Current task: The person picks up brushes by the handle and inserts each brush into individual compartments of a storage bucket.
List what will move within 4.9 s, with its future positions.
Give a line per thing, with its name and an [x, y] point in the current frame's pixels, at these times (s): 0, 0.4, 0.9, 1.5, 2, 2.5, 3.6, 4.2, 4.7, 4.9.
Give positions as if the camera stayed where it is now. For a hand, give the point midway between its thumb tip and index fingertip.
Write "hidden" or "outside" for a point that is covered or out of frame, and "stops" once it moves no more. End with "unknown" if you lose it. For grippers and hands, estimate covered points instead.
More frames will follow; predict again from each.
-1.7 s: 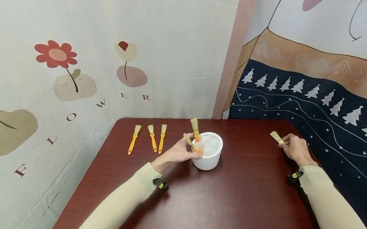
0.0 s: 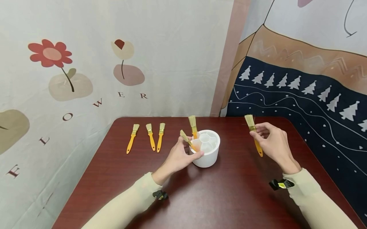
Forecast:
yellow-handled paintbrush: [255, 135] [248, 136] [236, 136] [226, 136] [218, 135] [210, 140] [204, 147] [202, 149] [199, 149] [199, 149]
right hand: [248, 130] [241, 131] [230, 134] [222, 134] [214, 135] [206, 140] [201, 151] [200, 152] [204, 147] [206, 142]

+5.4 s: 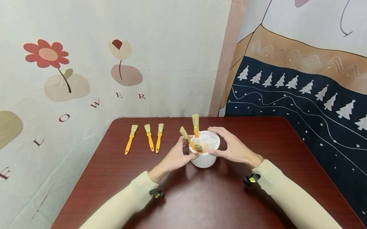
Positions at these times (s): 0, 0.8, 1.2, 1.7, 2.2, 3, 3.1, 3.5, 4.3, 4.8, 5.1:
yellow-handled paintbrush: [159, 137] [159, 137] [159, 137] [159, 137] [160, 137] [160, 137] [160, 137] [163, 136] [168, 132] stops
left hand: [191, 146] [190, 145] [178, 141] [160, 134] [155, 134] [157, 133] [157, 133] [159, 132] [164, 129] stops

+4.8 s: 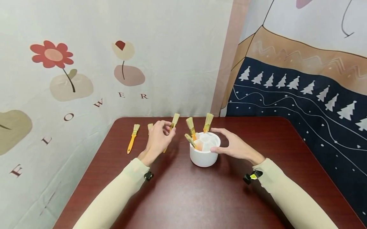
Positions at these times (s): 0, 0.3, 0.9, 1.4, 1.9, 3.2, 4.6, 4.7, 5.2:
yellow-handled paintbrush: [171, 130] [172, 130] [175, 128] [180, 130] [184, 131] [191, 138] [192, 141] stops
left hand: [168, 128] [168, 127] [170, 125] [175, 128] [179, 129] [187, 139] [188, 143] stops

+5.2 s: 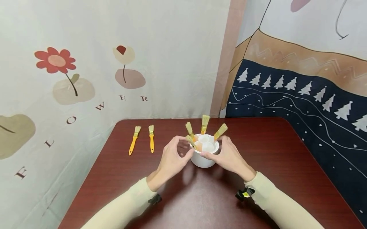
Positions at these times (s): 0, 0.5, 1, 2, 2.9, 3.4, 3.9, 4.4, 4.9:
yellow-handled paintbrush: [193, 144] [190, 136] stops
yellow-handled paintbrush: [152, 139] [152, 139] [152, 139] [155, 136] [155, 133] [155, 133] [156, 133] [160, 130] [159, 125]
left hand: [186, 146] [163, 137] [149, 133] [148, 138] [150, 136] [154, 137] [155, 137] [158, 135] [160, 135]

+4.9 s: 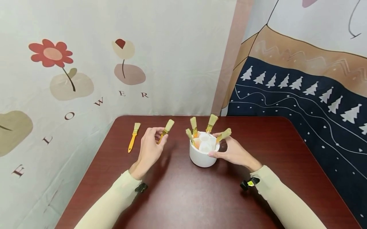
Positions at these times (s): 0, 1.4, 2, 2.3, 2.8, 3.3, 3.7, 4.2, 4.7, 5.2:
yellow-handled paintbrush: [163, 134] [179, 135] [188, 135] [191, 137] [195, 145] [196, 149] [196, 148] [197, 149] [194, 146] [194, 146]
left hand: [161, 133] [173, 130] [180, 131] [184, 134] [188, 139] [189, 143] [188, 145] [188, 146] [183, 146] [168, 138]

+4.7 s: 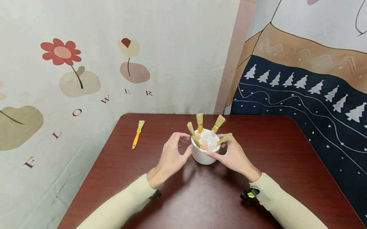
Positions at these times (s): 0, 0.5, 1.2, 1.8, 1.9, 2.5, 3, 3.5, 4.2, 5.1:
yellow-handled paintbrush: [138, 134] [138, 134] [138, 134] [136, 133] [137, 133] [138, 132] [141, 130] [145, 133] [150, 135] [153, 135]
left hand: [186, 142] [171, 135] [147, 130] [135, 130] [134, 130] [134, 129] [136, 129] [143, 133] [146, 135] [148, 134]

